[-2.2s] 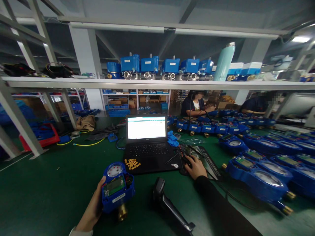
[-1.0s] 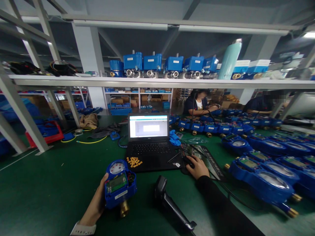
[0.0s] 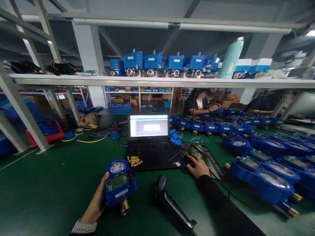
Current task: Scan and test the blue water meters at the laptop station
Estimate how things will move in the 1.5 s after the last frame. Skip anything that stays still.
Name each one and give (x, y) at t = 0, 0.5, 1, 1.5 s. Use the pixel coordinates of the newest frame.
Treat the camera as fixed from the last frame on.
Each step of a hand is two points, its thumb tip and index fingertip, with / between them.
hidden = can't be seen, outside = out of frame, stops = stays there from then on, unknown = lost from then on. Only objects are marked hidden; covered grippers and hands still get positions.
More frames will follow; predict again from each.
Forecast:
black computer mouse: (190, 160) (189, 160) (189, 160) (194, 167)
right hand: (188, 163)/(187, 156) (188, 163)/(187, 156) (189, 163)/(187, 155) (152, 162)/(149, 161)

